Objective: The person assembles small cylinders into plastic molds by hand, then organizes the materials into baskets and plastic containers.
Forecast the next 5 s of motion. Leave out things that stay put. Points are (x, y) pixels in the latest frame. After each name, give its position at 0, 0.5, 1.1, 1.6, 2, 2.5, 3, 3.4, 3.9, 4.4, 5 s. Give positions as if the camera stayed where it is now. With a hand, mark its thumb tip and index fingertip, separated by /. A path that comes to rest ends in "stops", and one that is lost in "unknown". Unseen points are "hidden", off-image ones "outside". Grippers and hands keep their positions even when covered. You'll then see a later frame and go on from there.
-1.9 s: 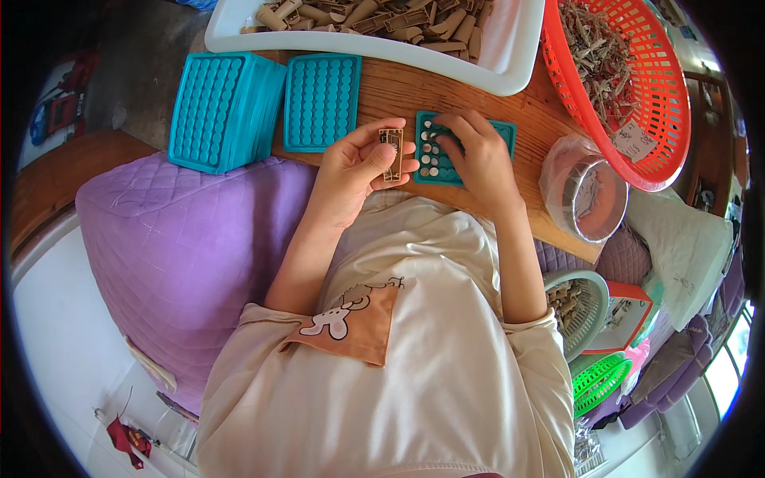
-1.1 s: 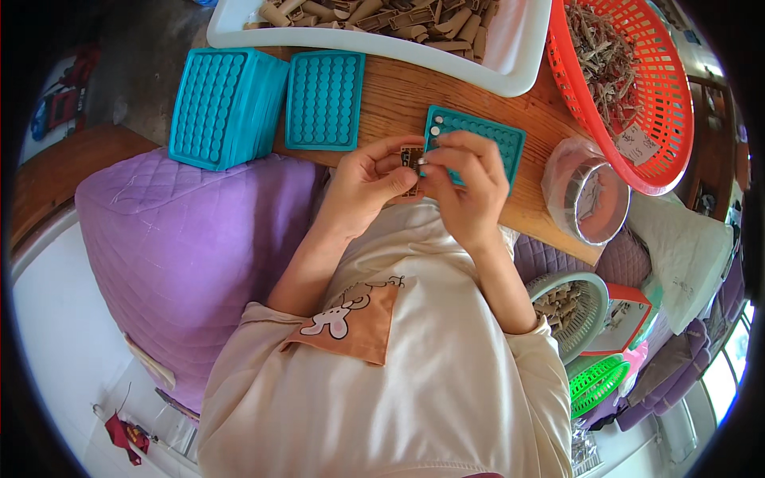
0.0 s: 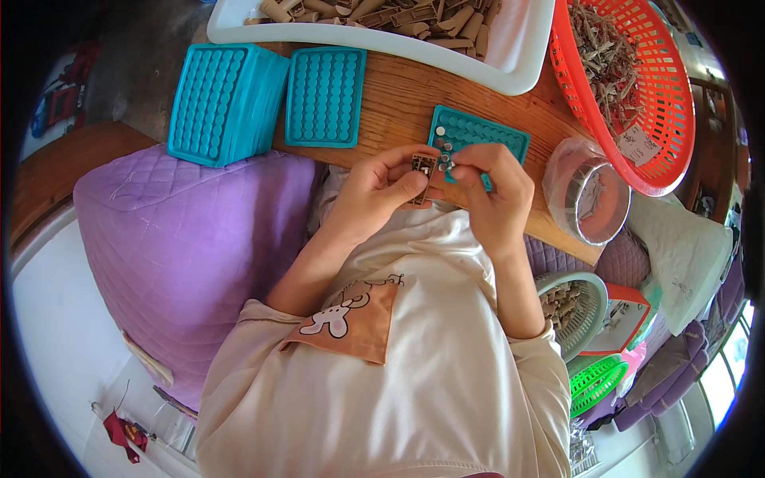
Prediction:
brown cork-shaped casing base: (420, 176) (445, 190) (396, 178) (410, 180) (430, 185) (436, 212) (435, 209) (414, 200) (391, 170) (406, 117) (434, 128)
brown cork-shaped casing cover: hidden hidden hidden hidden hidden hidden hidden hidden hidden (471, 103) (453, 133)
silver button battery: (452, 166) (452, 186) hidden hidden hidden hidden hidden hidden hidden (404, 108) hidden
silver button battery: hidden hidden hidden hidden (438, 182) hidden hidden hidden hidden (402, 101) hidden
left hand: (424, 174)/(434, 153) (449, 199)/(457, 177) (399, 168)/(414, 160) (413, 172)/(426, 163) (434, 197)/(442, 169) (442, 228)/(445, 197) (438, 222)/(455, 213) (417, 211)/(431, 201) (396, 178)/(410, 155) (385, 108)/(403, 77) (444, 151)/(437, 92)
right hand: (455, 167)/(459, 155) (452, 190)/(461, 183) (464, 145)/(477, 136) (476, 150)/(478, 144) (441, 186)/(448, 180) (453, 220)/(454, 202) (442, 23)/outside outside outside (480, 129)/(479, 93) (452, 163)/(467, 130)

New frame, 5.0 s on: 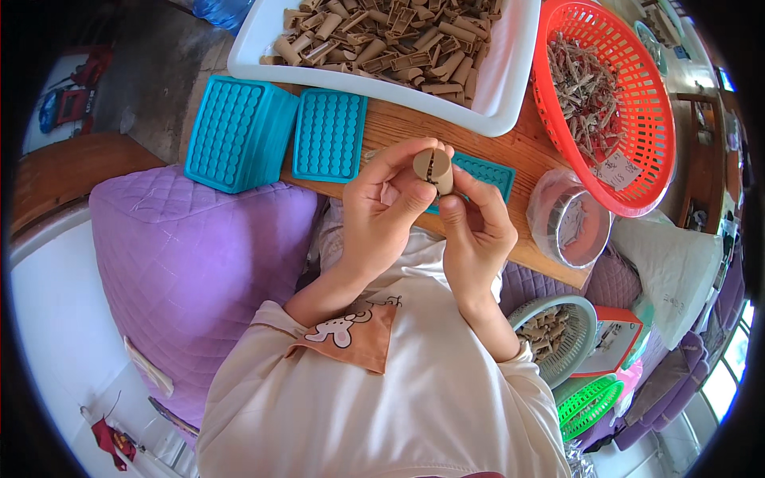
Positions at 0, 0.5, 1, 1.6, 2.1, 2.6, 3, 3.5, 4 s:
brown cork-shaped casing base: (424, 167) (428, 187) (385, 164) (431, 190) (477, 222) (477, 231) (480, 232) (474, 225) (488, 231)
brown cork-shaped casing cover: (441, 171) (439, 189) (393, 161) (438, 190) (482, 223) (481, 232) (484, 233) (478, 226) (494, 234)
bundled LED wire string with switch module: hidden (407, 158) hidden hidden hidden hidden hidden hidden (454, 160)
small clear plastic pull tab: hidden hidden hidden hidden (539, 207) (496, 217) (499, 222) (490, 211) (503, 220)
left hand: (432, 187)/(427, 137) (453, 210)/(448, 163) (389, 169)/(402, 142) (422, 186)/(444, 171) (460, 193)/(491, 209) (479, 208)/(495, 219) (482, 211)/(496, 219) (479, 207)/(489, 210) (493, 245)/(496, 213)
right hand: (440, 197)/(453, 168) (416, 213)/(421, 185) (518, 239)/(519, 211) (574, 211)/(575, 208) (538, 220)/(538, 215) (500, 225)/(505, 220) (502, 224)/(510, 219) (495, 212)/(498, 214) (559, 225)/(530, 193)

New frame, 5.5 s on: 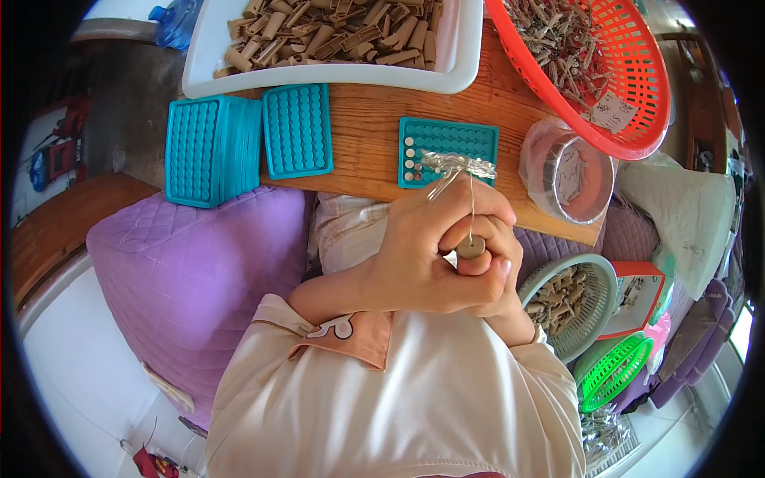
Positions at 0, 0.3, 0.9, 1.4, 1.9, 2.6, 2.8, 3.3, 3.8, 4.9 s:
brown cork-shaped casing base: (470, 246) (478, 216) (468, 220) (484, 220) hidden hidden hidden hidden hidden hidden
brown cork-shaped casing cover: (475, 247) (481, 219) (474, 224) (490, 222) hidden hidden hidden hidden hidden hidden
brown cork-shaped casing base: hidden hidden hidden hidden hidden hidden hidden (460, 32) (456, 144) (415, 153)
bundled LED wire string with switch module: (458, 165) (495, 144) (472, 143) (511, 157) hidden hidden hidden hidden hidden hidden
bundled LED wire string with switch module: hidden hidden hidden hidden hidden hidden hidden (640, 59) (477, 153) (412, 149)
left hand: (498, 255)/(500, 213) (512, 278)/(495, 154) (491, 244)/(429, 211) (507, 237)/(455, 208) (380, 29)/(376, 18) (371, 16)/(373, 6) outside (472, 42)/(481, 12) (473, 185)/(459, 114) (403, 153)/(401, 111)
right hand: (446, 257)/(441, 239) (509, 230)/(473, 187) (511, 214)/(468, 193) (522, 225)/(493, 196) (591, 297)/(596, 292) (567, 43)/(563, 33) (586, 23)/(579, 17) (651, 43)/(642, 31) (486, 163)/(494, 153) (438, 186)/(445, 146)

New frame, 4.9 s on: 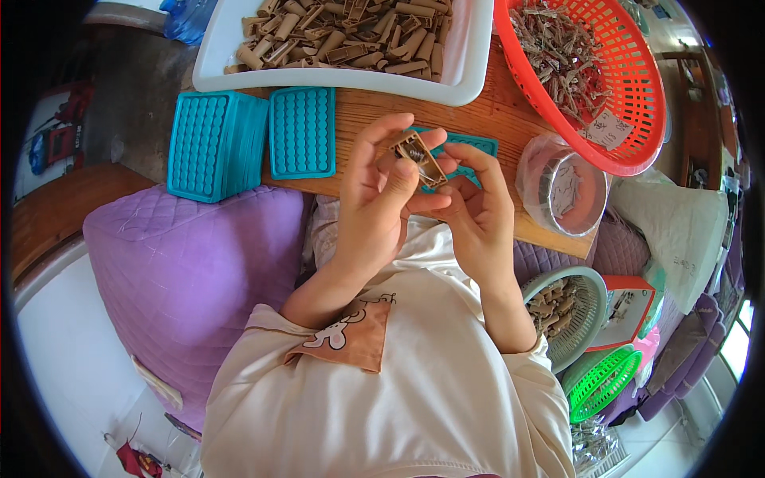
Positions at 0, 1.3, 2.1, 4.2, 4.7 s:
brown cork-shaped casing base: (420, 160) (373, 174) (386, 183) (370, 185) (397, 189)
silver button battery: (410, 161) (410, 161) hidden (375, 176) hidden
silver button battery: (409, 173) (409, 173) hidden (425, 157) (401, 190)
left hand: (409, 159)/(408, 119) (372, 169)/(377, 147) (385, 189)/(387, 155) (367, 179)/(377, 161) (400, 197)/(405, 176)
right hand: (439, 193)/(448, 156) (421, 153)/(418, 143) (406, 199)/(413, 199) (424, 166)/(424, 159) (415, 193)/(417, 185)

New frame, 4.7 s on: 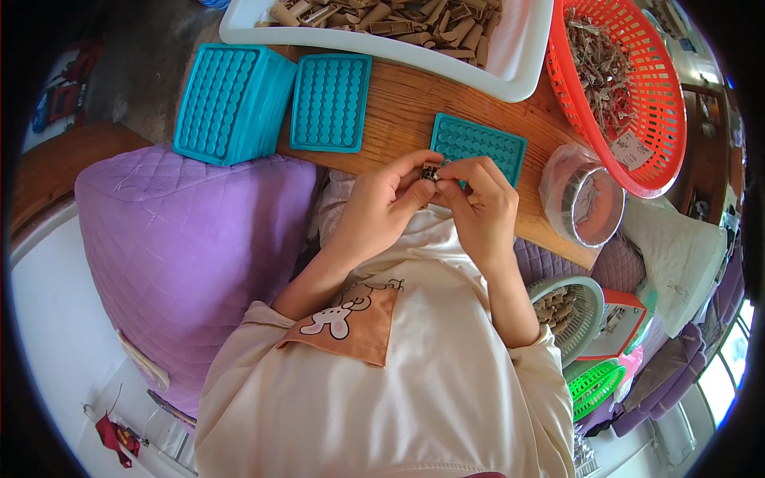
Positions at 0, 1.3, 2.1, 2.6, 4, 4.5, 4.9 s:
brown cork-shaped casing base: (430, 174) (413, 183) (440, 132) (475, 151) (513, 172) (513, 198) (490, 184)
brown cork-shaped casing cover: hidden hidden (507, 129) (491, 157) (515, 168) (519, 199) (492, 180)
bundled LED wire string with switch module: hidden hidden hidden hidden (539, 134) (517, 140) (513, 141)
left hand: (434, 184)/(440, 162) (413, 192)/(428, 180) (432, 128)/(441, 102) (479, 171)/(482, 131) (488, 185)/(501, 147) (497, 214)/(508, 171) (483, 201)/(481, 155)
right hand: (449, 181)/(454, 173) (324, 16)/(317, 13) (515, 154)/(514, 117) (486, 181)/(496, 156) (512, 192)/(551, 165) (497, 210)/(516, 178) (515, 200)/(516, 185)

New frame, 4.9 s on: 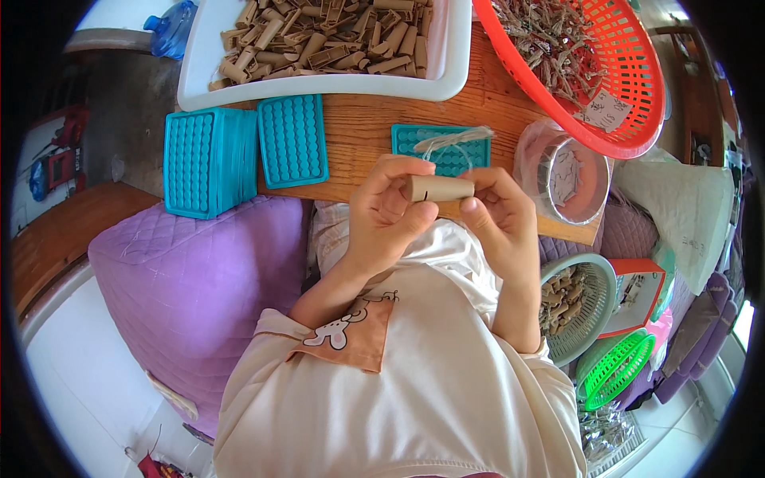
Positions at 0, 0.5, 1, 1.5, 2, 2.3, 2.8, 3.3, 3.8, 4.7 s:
brown cork-shaped casing base: (440, 189) (399, 184) (423, 185) (440, 197) (442, 206) (441, 205) (436, 198) (437, 205) (492, 250) hidden
brown cork-shaped casing cover: (441, 184) (404, 182) (428, 184) (444, 198) (446, 206) (445, 205) (440, 198) (442, 205) (495, 253) hidden
bundled LED wire string with switch module: (454, 140) (434, 213) (432, 227) (431, 240) (425, 244) (441, 240) (434, 233) (431, 238) hidden hidden
small clear plastic pull tab: hidden hidden (575, 168) (553, 180) (462, 186) (457, 191) (446, 180) hidden hidden hidden
left hand: (435, 208)/(422, 163) (379, 177)/(401, 144) (410, 173)/(428, 152) (426, 189)/(442, 166) (430, 191)/(445, 173) (430, 189)/(445, 173) (428, 183)/(440, 171) (436, 191)/(443, 181) (492, 243)/(504, 214) (349, 7)/outside
right hand: (470, 198)/(471, 182) (555, 165)/(556, 159) (578, 171)/(577, 162) (563, 170)/(562, 164) (472, 182)/(472, 179) (470, 185)/(469, 184) (453, 180)/(454, 182) (456, 186)/(457, 183) (511, 261)/(501, 230) (538, 36)/(547, 28)

